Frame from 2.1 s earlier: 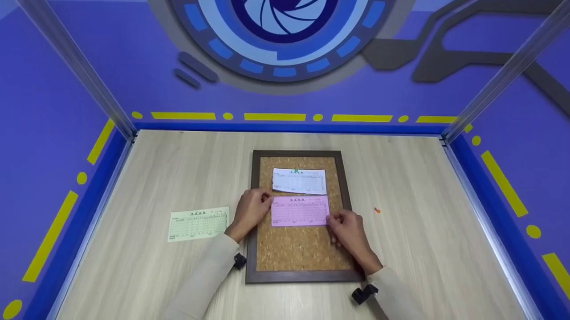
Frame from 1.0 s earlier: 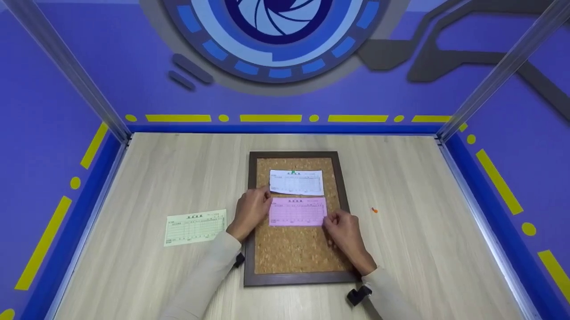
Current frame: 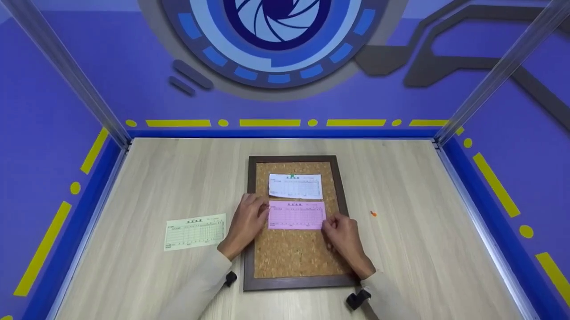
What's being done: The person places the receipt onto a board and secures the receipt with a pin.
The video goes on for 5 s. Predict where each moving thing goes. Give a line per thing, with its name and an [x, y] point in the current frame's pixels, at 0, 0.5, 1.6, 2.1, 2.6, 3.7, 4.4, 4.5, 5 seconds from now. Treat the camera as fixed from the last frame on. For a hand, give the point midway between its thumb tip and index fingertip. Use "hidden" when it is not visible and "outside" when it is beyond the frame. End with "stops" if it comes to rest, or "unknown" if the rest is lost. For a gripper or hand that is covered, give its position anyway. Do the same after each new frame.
right hand: [329, 228] [329, 228] [328, 228] [329, 227] [329, 226] [352, 218] [374, 216] stops

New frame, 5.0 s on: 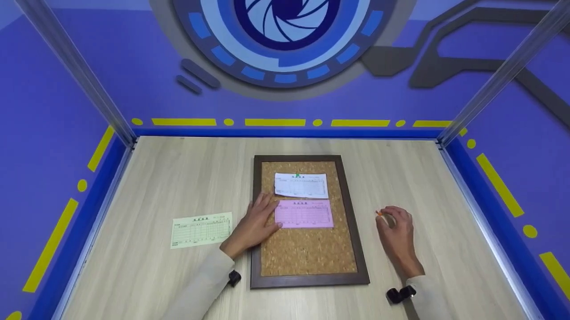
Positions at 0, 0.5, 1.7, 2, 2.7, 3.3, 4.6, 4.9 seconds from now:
orange push pin: [379, 214] [379, 214] [380, 215] [380, 215] [381, 213] [369, 205] [346, 196] [343, 196]
right hand: [382, 218] [381, 217] [383, 219] [383, 220] [384, 218] [371, 211] [350, 200] [346, 199]

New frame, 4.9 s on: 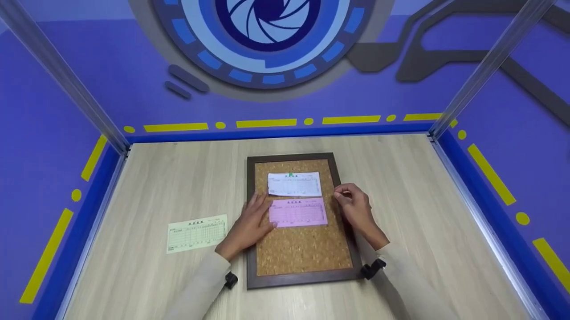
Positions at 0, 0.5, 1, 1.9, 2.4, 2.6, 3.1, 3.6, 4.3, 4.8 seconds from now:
orange push pin: [335, 193] [328, 195] [323, 195] [311, 198] [305, 200] [302, 202] [296, 203] [296, 202] stops
right hand: [339, 196] [332, 199] [326, 199] [315, 202] [308, 205] [306, 205] [300, 206] stops

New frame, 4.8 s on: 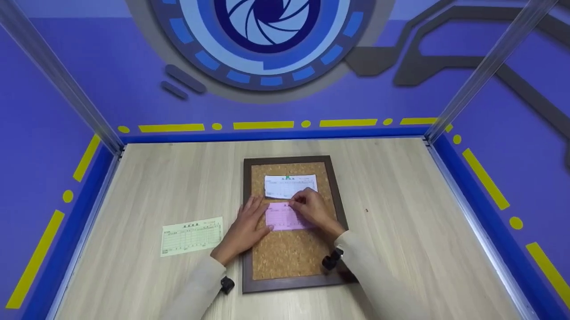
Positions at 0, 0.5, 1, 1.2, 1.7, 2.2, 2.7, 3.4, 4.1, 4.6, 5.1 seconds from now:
right hand: [294, 206] [296, 206] [296, 206] [297, 206] [296, 206] [297, 206] [296, 207] [294, 207] [294, 207] [296, 207] [306, 206]

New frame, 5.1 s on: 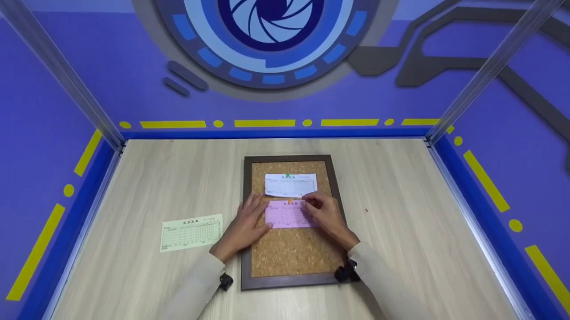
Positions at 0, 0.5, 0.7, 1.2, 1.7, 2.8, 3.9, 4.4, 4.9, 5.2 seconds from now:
right hand: [306, 205] [317, 203] [321, 203] [329, 201] [333, 201] [337, 202] stops

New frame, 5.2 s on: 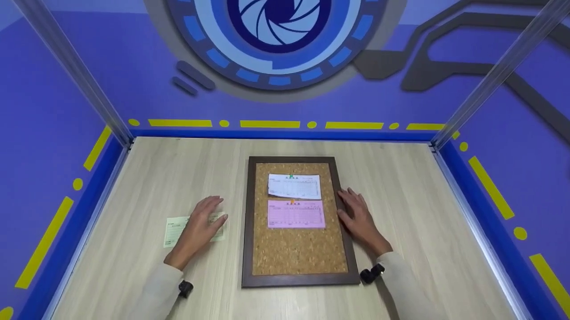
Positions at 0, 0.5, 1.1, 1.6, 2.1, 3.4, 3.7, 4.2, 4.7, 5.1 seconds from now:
pale green receipt: [184, 230] [184, 230] [184, 230] [184, 230] [196, 228] [195, 228] [194, 229] [189, 224] stops
left hand: [229, 210] [218, 213] [201, 217] [185, 219] [180, 222] [172, 229] [172, 227] [169, 221] stops

